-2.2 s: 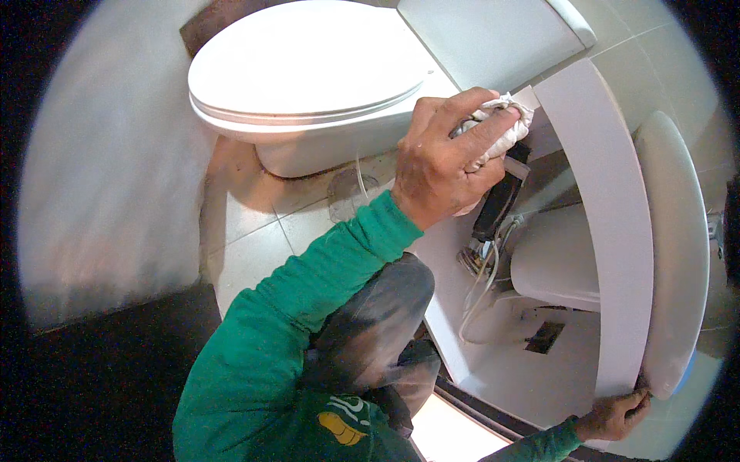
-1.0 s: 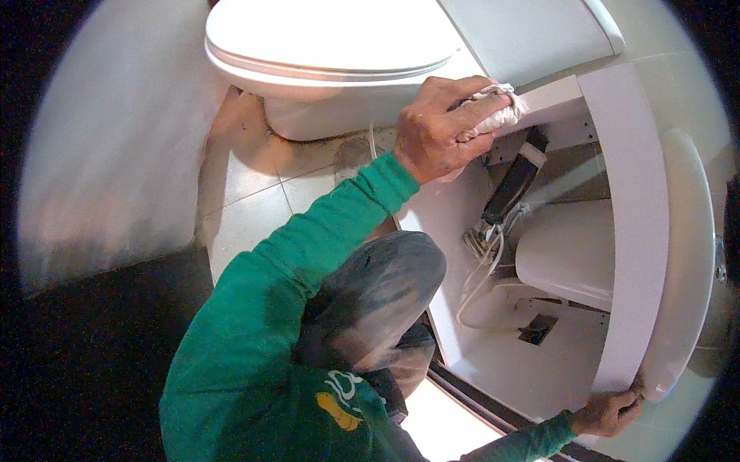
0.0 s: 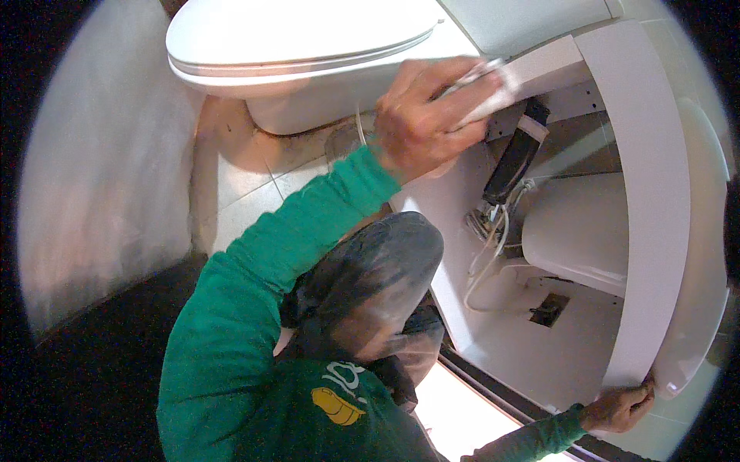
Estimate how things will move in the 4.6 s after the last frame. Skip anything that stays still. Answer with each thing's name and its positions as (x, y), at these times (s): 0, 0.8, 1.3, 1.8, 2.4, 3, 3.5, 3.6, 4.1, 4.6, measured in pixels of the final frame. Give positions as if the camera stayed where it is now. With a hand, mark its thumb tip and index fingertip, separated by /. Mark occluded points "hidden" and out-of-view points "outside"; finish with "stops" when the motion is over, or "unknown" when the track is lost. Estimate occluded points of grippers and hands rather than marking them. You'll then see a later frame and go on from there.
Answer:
crumpled white rag: (481, 95) (370, 170) (416, 144) (366, 177) (392, 157) (542, 83) (390, 157) (375, 170) (395, 149) (493, 104)
left hand: (473, 118)/(495, 84) (380, 181)/(375, 162) (426, 152)/(418, 122) (368, 173)/(358, 163) (401, 148)/(390, 140) (553, 93)/(536, 36) (397, 168)/(390, 142) (384, 175)/(376, 156) (405, 155)/(395, 137) (503, 113)/(489, 70)
right hand: (650, 389)/(654, 375) (651, 379)/(656, 366) (651, 384)/(656, 371) (654, 377)/(657, 365) (642, 380)/(648, 369) (642, 364)/(646, 357) (642, 378)/(650, 367) (641, 378)/(649, 364) (635, 362)/(642, 354) (635, 350)/(636, 347)

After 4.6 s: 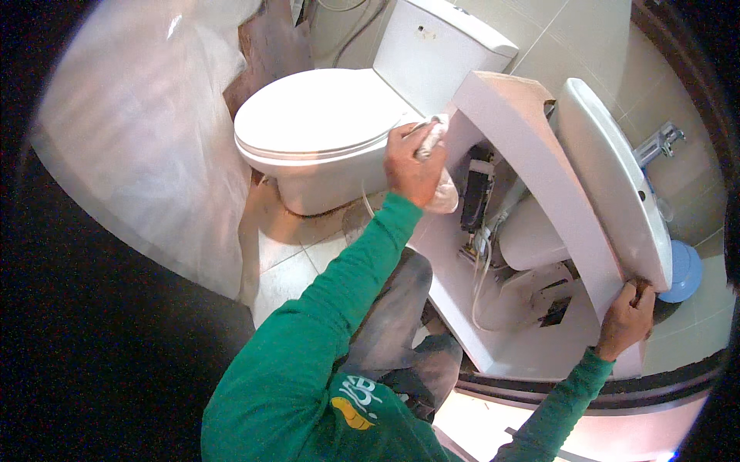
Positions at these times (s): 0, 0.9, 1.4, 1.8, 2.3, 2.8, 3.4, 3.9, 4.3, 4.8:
crumpled white rag: (432, 143) (655, 305) (663, 332) (674, 343) (676, 336) (681, 331) (688, 319) (692, 318) (691, 313) (693, 308)
left hand: (439, 146)/(425, 125) (459, 129)/(442, 112) (458, 131)/(451, 116) (468, 138)/(463, 116) (472, 141)/(458, 114) (479, 145)/(463, 123) (478, 127)/(462, 117) (484, 122)/(471, 117) (471, 116)/(458, 110) (478, 112)/(463, 101)
right hand: (636, 282)/(639, 283) (644, 326)/(660, 331) (653, 343)/(658, 356) (667, 342)/(667, 357) (669, 336)/(670, 352) (674, 319)/(678, 331) (680, 323)/(685, 323) (683, 322)/(689, 323) (682, 319)/(689, 320) (671, 315)/(684, 327)

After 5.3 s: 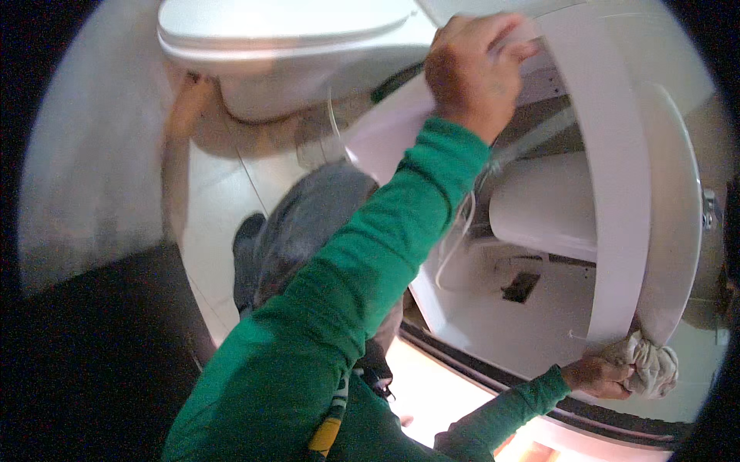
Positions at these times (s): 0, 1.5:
right hand: (634, 367)/(630, 381) (634, 357)/(630, 363)

